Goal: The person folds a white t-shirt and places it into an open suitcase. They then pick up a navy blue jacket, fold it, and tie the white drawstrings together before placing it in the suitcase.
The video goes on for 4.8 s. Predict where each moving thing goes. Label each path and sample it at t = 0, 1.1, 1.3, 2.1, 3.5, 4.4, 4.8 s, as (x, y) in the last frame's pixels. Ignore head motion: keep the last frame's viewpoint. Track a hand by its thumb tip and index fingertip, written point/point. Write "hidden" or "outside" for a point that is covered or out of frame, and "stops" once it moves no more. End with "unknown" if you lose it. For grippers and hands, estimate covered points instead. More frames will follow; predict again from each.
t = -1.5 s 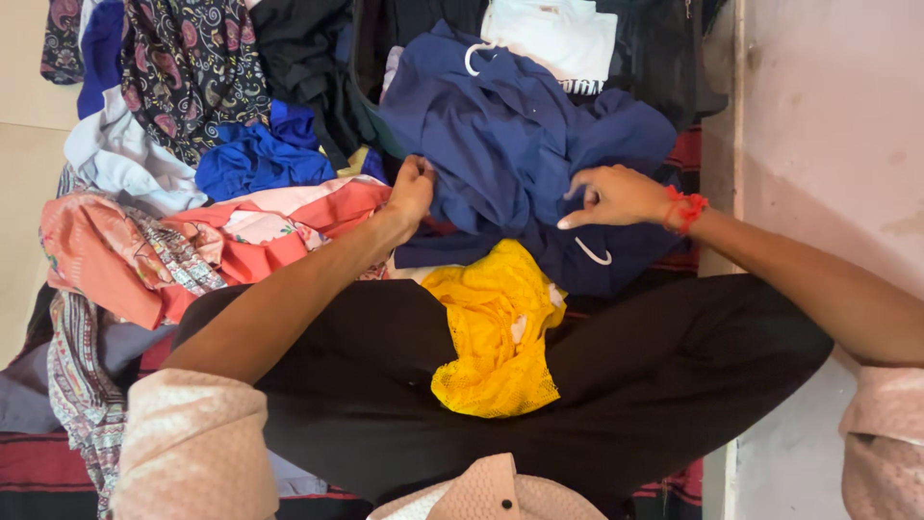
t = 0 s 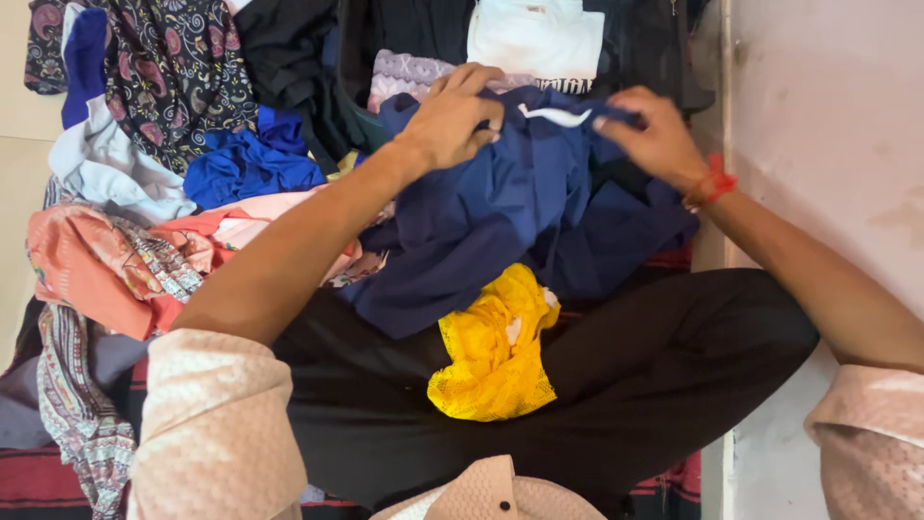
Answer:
navy blue garment with white drawstrings: (505, 202) (532, 203) (533, 200) (540, 198) (538, 207) (500, 180) (524, 173)
left hand: (489, 143)/(494, 125) (512, 122)/(513, 140) (540, 140)/(544, 142) (544, 158)/(545, 154) (533, 207)/(536, 181) (471, 183)/(484, 185) (518, 240)/(536, 211)
right hand: (600, 129)/(609, 120) (643, 70)/(617, 61) (637, 69)/(612, 59) (635, 72)/(611, 63) (579, 155)/(573, 152) (537, 226)/(512, 179) (535, 215)/(519, 227)

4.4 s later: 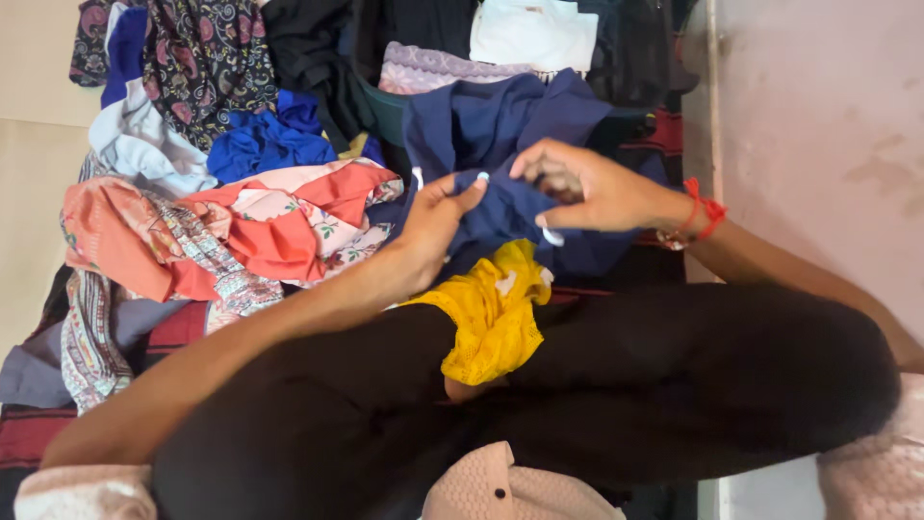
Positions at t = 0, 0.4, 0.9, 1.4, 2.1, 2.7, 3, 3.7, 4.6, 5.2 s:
navy blue garment with white drawstrings: (508, 181) (531, 174) (552, 271) (526, 243) (522, 206) (527, 204) (527, 203) (527, 209) (518, 210) (516, 211)
left hand: (481, 183)/(494, 185) (525, 238)/(542, 212) (547, 272)/(575, 281) (514, 180)/(515, 179) (476, 84)/(489, 72) (433, 112)/(441, 95) (442, 105)/(449, 74) (451, 87)/(445, 75) (451, 62)/(494, 110) (454, 61)/(501, 101)
right hand: (543, 224)/(520, 179) (541, 212)/(526, 223) (527, 232)/(528, 213) (553, 131)/(528, 129) (556, 134)/(566, 107) (582, 86)/(573, 49) (568, 84)/(555, 53) (557, 111)/(539, 85) (633, 80)/(649, 65) (556, 181)/(545, 153)

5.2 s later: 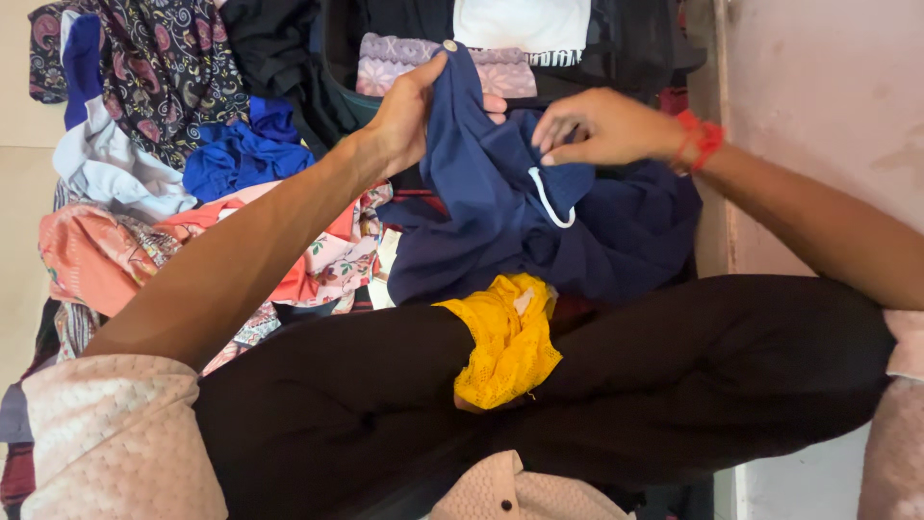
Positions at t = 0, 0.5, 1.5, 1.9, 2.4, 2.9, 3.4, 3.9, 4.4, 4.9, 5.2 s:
navy blue garment with white drawstrings: (513, 202) (509, 201) (510, 207) (509, 199) (511, 205) (512, 203) (513, 210) (500, 201) (510, 199) (519, 227) (519, 219)
left hand: (437, 51)/(489, 89) (410, 38)/(474, 76) (509, 121)/(499, 124) (504, 123)/(497, 117) (514, 129)/(512, 126) (494, 93)/(453, 60) (451, 169)/(449, 125) (413, 122)/(432, 103) unknown
right hand: (552, 168)/(538, 141) (539, 147)/(536, 129) (537, 142)/(527, 125) (572, 113)/(545, 95) (538, 128)/(525, 116) (541, 131)/(538, 119) (550, 145)/(541, 133) (563, 147)/(557, 140) (536, 150)/(530, 140) (530, 183)/(521, 179) (539, 177)/(526, 172)

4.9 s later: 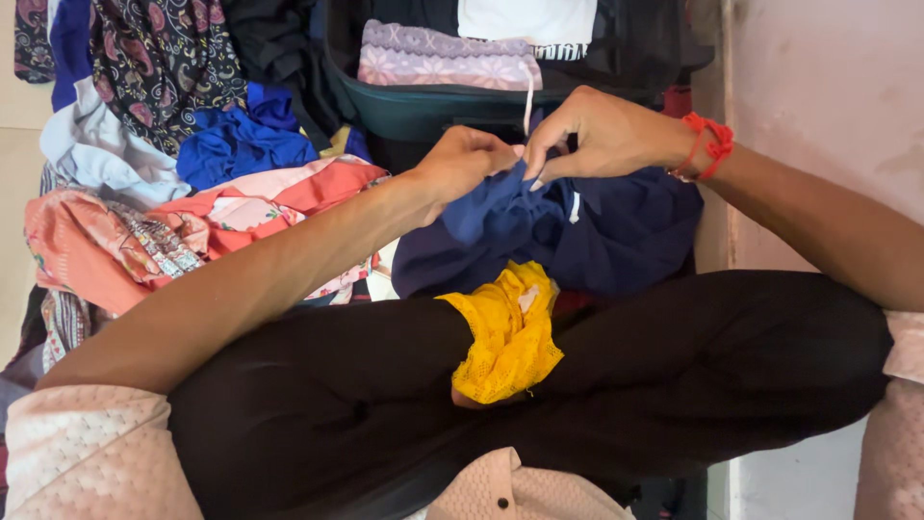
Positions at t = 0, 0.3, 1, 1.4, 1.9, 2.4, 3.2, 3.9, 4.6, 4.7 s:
navy blue garment with white drawstrings: (527, 224) (528, 215) (530, 217) (529, 215) (531, 214) (530, 216) (530, 214) (537, 216) (546, 219) (548, 222)
left hand: (520, 145)/(517, 169) (506, 124)/(494, 138) (517, 150)/(510, 131) (522, 140)/(525, 121) (520, 142)/(525, 130) (517, 138)/(522, 138) (521, 144)/(525, 134) (524, 147)/(527, 137) (522, 129)/(530, 143) (521, 126)/(528, 145)
right hand: (540, 180)/(531, 175) (550, 174)/(536, 169) (546, 141)/(536, 137) (544, 138)/(532, 126) (544, 141)/(534, 124) (539, 138)/(527, 125) (541, 143)/(526, 122) (542, 143)/(537, 123) stops

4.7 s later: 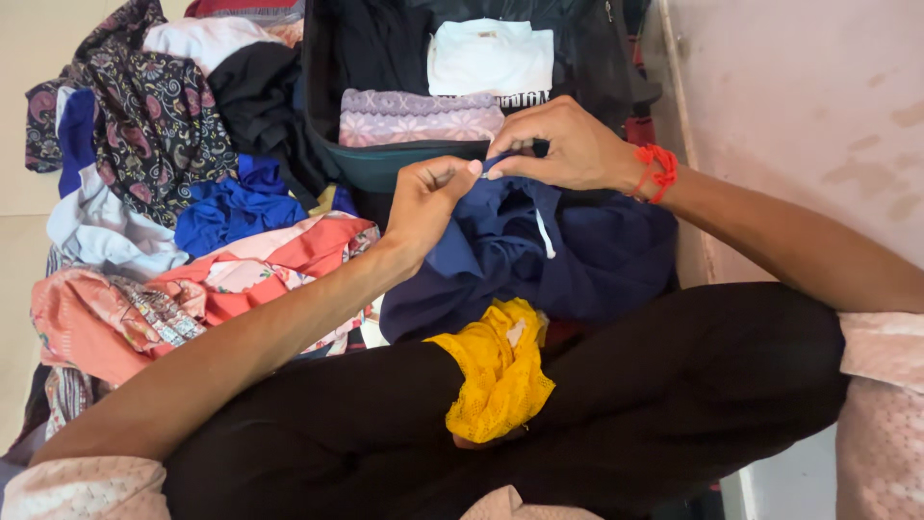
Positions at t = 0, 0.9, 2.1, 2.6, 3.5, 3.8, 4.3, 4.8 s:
navy blue garment with white drawstrings: (513, 253) (509, 252) (511, 248) (522, 251) (514, 235) (511, 233) (508, 241) (512, 229)
left hand: (477, 167)/(487, 183) (495, 180)/(490, 187) (487, 187)/(496, 193) (500, 221)/(500, 212) (438, 163)/(428, 171) (441, 144)/(445, 155) (471, 156)/(466, 158) (459, 210)/(454, 208)
right hand: (498, 176)/(491, 158) (503, 175)/(494, 167) (530, 141)/(514, 131) (538, 133)/(510, 127) (568, 76)/(557, 63) (562, 93)/(556, 77) (514, 168)/(495, 166) (546, 106)/(537, 102)

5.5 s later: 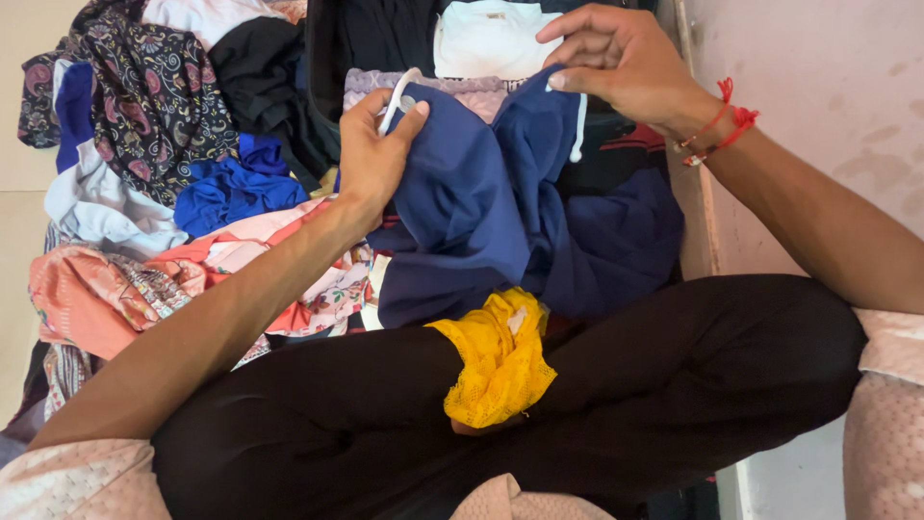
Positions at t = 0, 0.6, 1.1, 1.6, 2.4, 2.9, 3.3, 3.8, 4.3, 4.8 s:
navy blue garment with white drawstrings: (508, 217) (512, 229) (512, 230) stops
left hand: (426, 111)/(426, 115) (465, 158)/(494, 142) (491, 172)/(504, 149) (490, 171)/(485, 115) (492, 181)/(501, 154) (492, 159)/(508, 154) (489, 148)/(490, 161) (484, 139)/(471, 164) (485, 133)/(480, 156) (479, 136)/(493, 166)
right hand: (558, 81)/(543, 43) (521, 138)/(506, 122) (518, 140)/(502, 123) (509, 169)/(490, 128) (510, 180)/(499, 149) (515, 175)/(507, 144) (510, 176)/(507, 142) (504, 180)/(502, 145) (498, 165)/(498, 157) (502, 155)/(500, 151)

